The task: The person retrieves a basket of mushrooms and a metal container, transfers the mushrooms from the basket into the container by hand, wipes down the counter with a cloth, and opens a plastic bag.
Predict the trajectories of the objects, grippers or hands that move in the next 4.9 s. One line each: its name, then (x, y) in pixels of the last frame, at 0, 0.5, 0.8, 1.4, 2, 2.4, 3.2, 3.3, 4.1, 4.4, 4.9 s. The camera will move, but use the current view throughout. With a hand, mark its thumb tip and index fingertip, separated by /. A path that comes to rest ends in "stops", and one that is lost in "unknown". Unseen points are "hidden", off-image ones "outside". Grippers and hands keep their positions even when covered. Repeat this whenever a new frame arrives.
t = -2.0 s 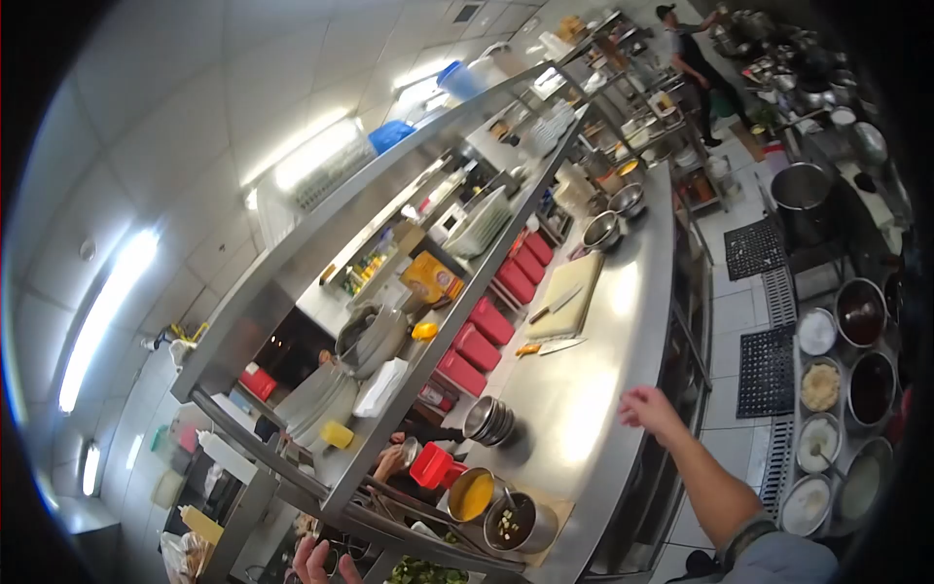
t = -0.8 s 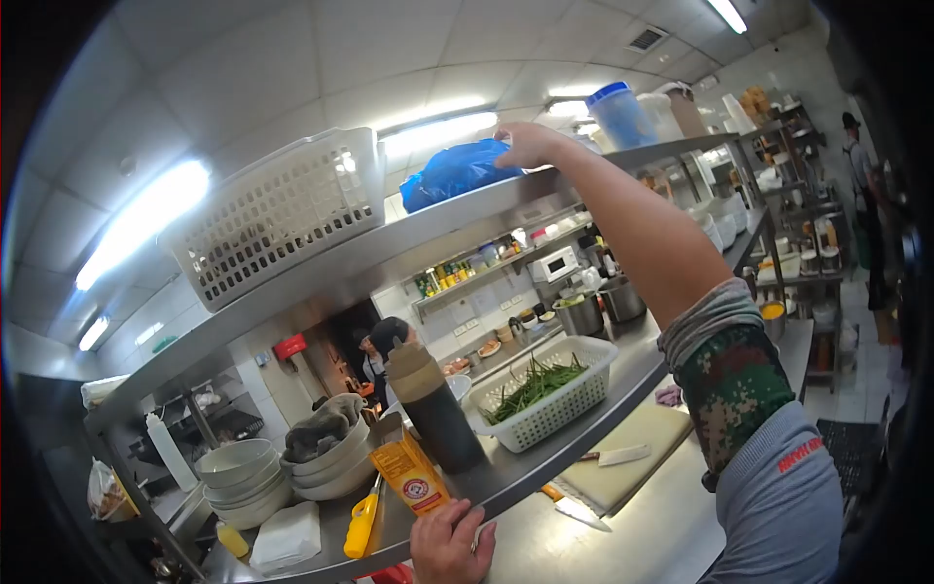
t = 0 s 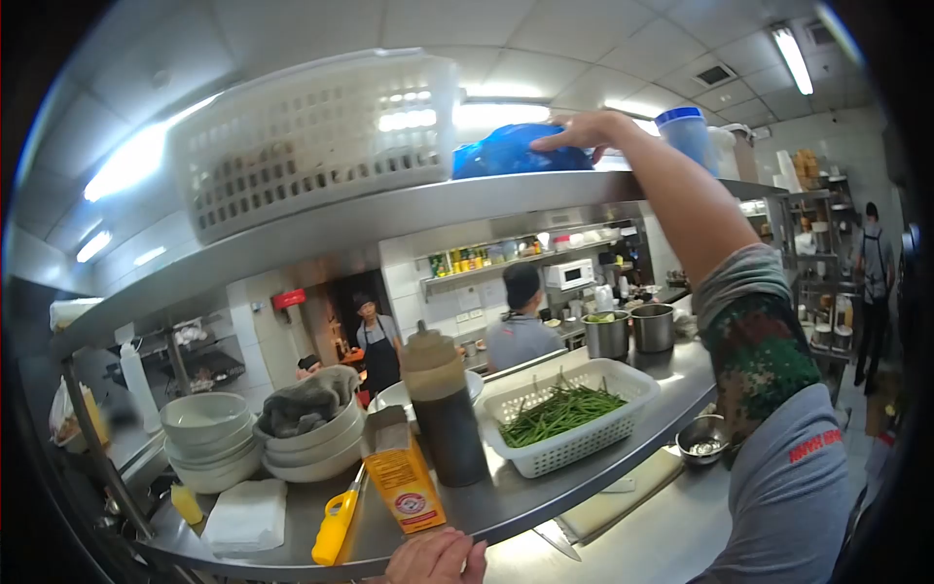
white plastic basket of mushrooms: (314, 143) (314, 143) (309, 98) hidden outside outside outside outside outside stops
dark-handled scissors: hidden hidden hidden hidden outside outside outside outside (306, 508) hidden hidden
left hand: (476, 547)/(467, 536) (481, 544)/(467, 544) outside unknown
right hand: (530, 143)/(555, 121) (280, 105)/(356, 78) outside unknown

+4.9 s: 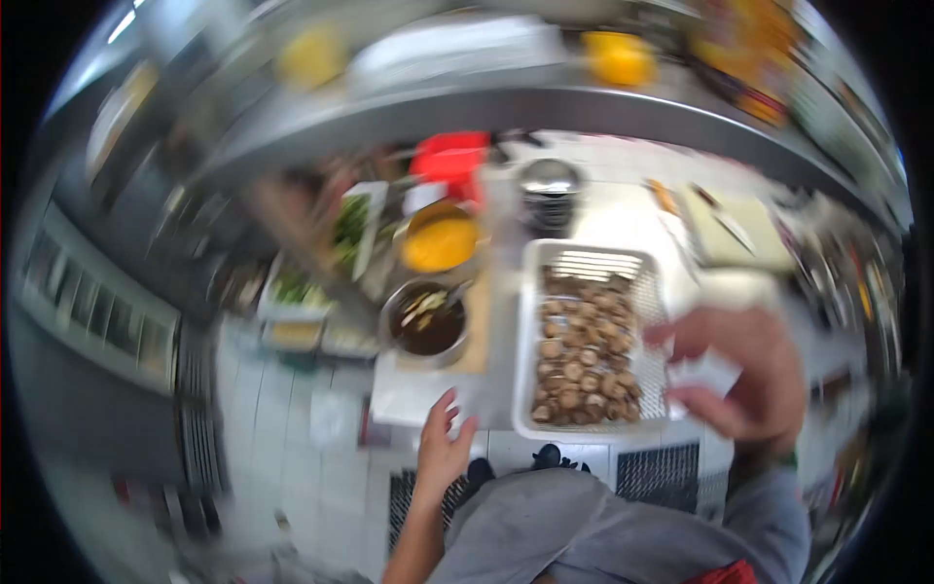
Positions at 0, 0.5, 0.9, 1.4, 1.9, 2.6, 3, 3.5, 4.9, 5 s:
left hand: (474, 420)/(451, 392) (347, 494)/(334, 479) (295, 520)/(289, 516) (263, 510)/(260, 510) (240, 554)/(239, 557) (213, 494)/(217, 499) (197, 440)/(201, 445) (154, 321)/(155, 323) (187, 254)/(188, 258) (189, 246)/(190, 250)
right hand: (663, 388)/(659, 352) (422, 471)/(410, 453) (265, 481)/(261, 469) (250, 434)/(254, 429) (250, 442)/(253, 437) (263, 400)/(269, 399) (227, 352)/(231, 352) (246, 327)/(248, 329) (209, 168)/(213, 168) (213, 166)/(217, 166)

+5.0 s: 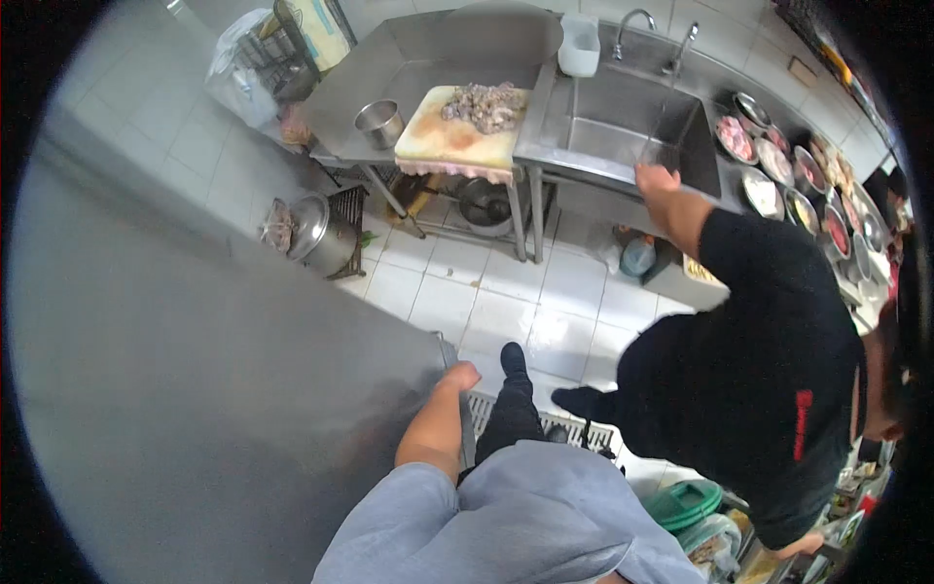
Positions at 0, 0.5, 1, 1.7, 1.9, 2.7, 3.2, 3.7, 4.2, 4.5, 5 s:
steel pot: hidden (280, 38) (280, 38) (280, 38) (280, 35) (265, 45) (268, 45) (254, 41) (254, 68) (262, 74) (256, 46)
shiny steel pot: hidden hidden hidden (288, 49) (288, 49) (268, 61) (269, 63) (270, 49) (271, 34) (278, 36) (210, 57)
left hand: (479, 377)/(473, 379) (443, 238)/(440, 243) (357, 272)/(359, 279) (264, 48)/(265, 52) (265, 39)/(265, 48) (250, 56)/(250, 59) (255, 59)/(254, 64) (237, 48)/(239, 53) (247, 57)/(248, 67) (274, 39)/(280, 49) (200, 70)/(198, 76)
right hand: (643, 180)/(644, 181) (643, 183)/(644, 178) (632, 262)/(635, 260) (346, 82)/(351, 82) (318, 75)/(321, 70) (270, 31)/(273, 28) (270, 30)/(272, 28) (256, 26)/(260, 24) (257, 73)/(262, 64) (258, 78)/(268, 71) (253, 53)/(261, 45)

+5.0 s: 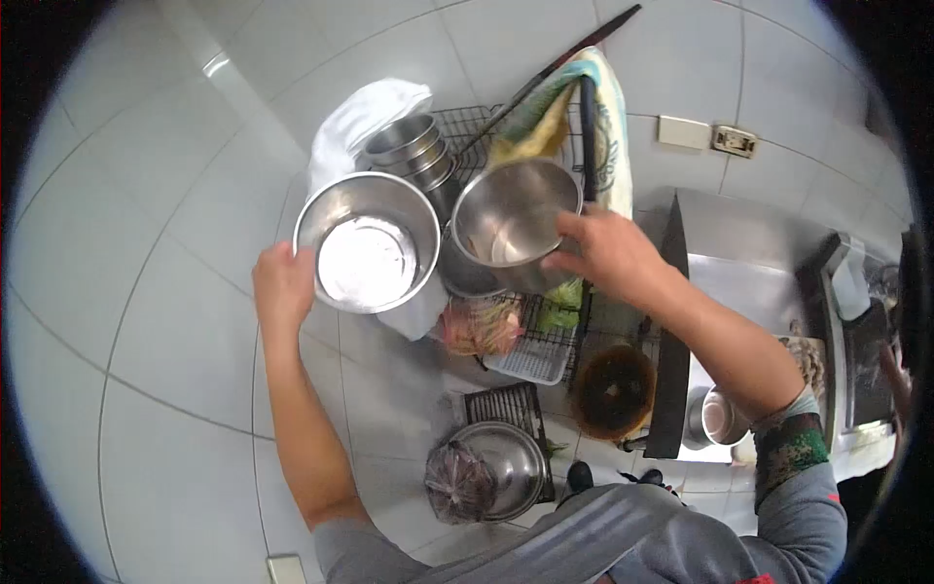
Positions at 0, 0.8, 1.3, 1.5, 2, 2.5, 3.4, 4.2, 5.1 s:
steel pot: (518, 222) (786, 310) (768, 286) (764, 280) (764, 280) (764, 280) hidden hidden hidden
shiny steel pot: (368, 242) (421, 416) (672, 391) (780, 359) (858, 401) hidden hidden hidden hidden
left hand: (302, 252)/(294, 267) (347, 443)/(344, 448) unknown
right hand: (551, 271)/(569, 241) (792, 367)/(801, 353) unknown

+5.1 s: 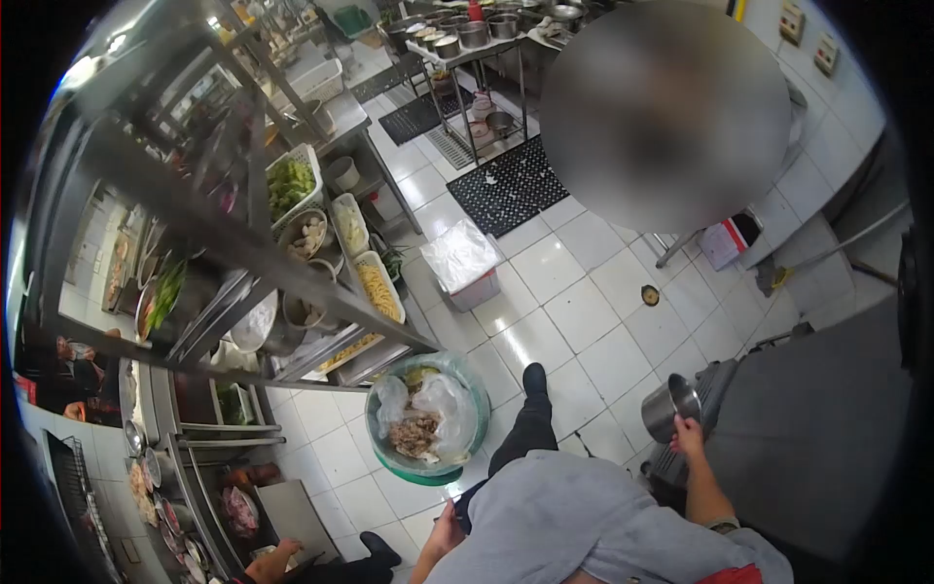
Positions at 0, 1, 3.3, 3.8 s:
shiny steel pot: (671, 409) (614, 169) (358, 83) (364, 68)
left hand: (449, 499)/(469, 504) (490, 249)/(510, 249) (372, 66)/(376, 74) (373, 59)/(374, 63)
right hand: (676, 419)/(678, 431) (619, 175)/(628, 180) (237, 19)/(232, 22) (221, 21)/(217, 24)

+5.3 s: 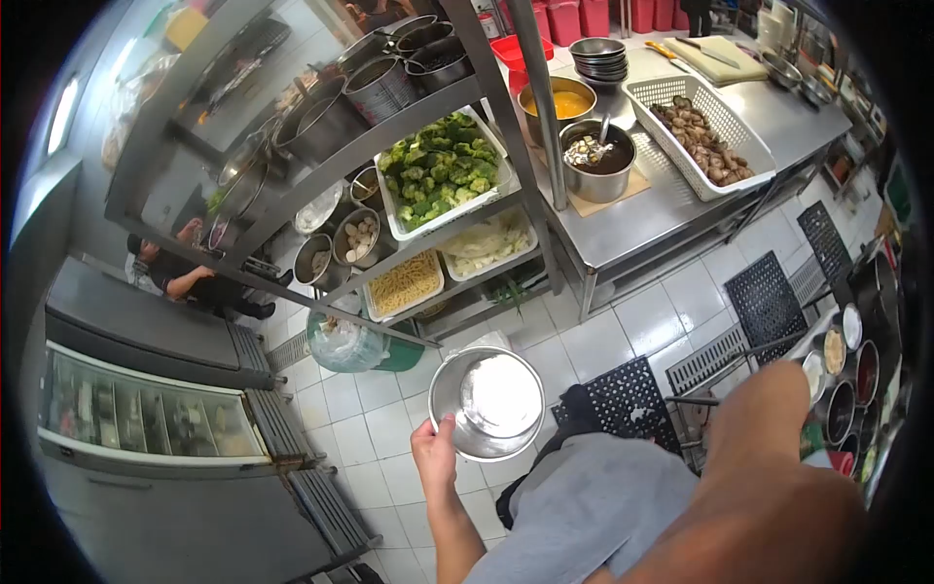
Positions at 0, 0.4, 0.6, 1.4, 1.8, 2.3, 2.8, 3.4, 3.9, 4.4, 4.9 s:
shiny steel pot: (486, 404) (499, 433) (502, 418) (443, 421) (457, 434) (485, 440) (531, 447) (445, 421) (422, 423) (411, 431) (452, 430)
white paper towel: hidden hidden hidden (526, 464) (479, 382) (501, 406) (500, 414) (450, 437) (470, 361) (419, 359) (429, 336)
left hand: (449, 416)/(455, 420) (457, 441)/(459, 455) (455, 419)/(457, 431) (404, 401)/(397, 419) (420, 402)/(408, 414) (452, 411)/(457, 400) (487, 419)/(493, 397) (416, 402)/(414, 381) (386, 420)/(389, 407) (382, 424)/(373, 438) (426, 451)/(423, 432)

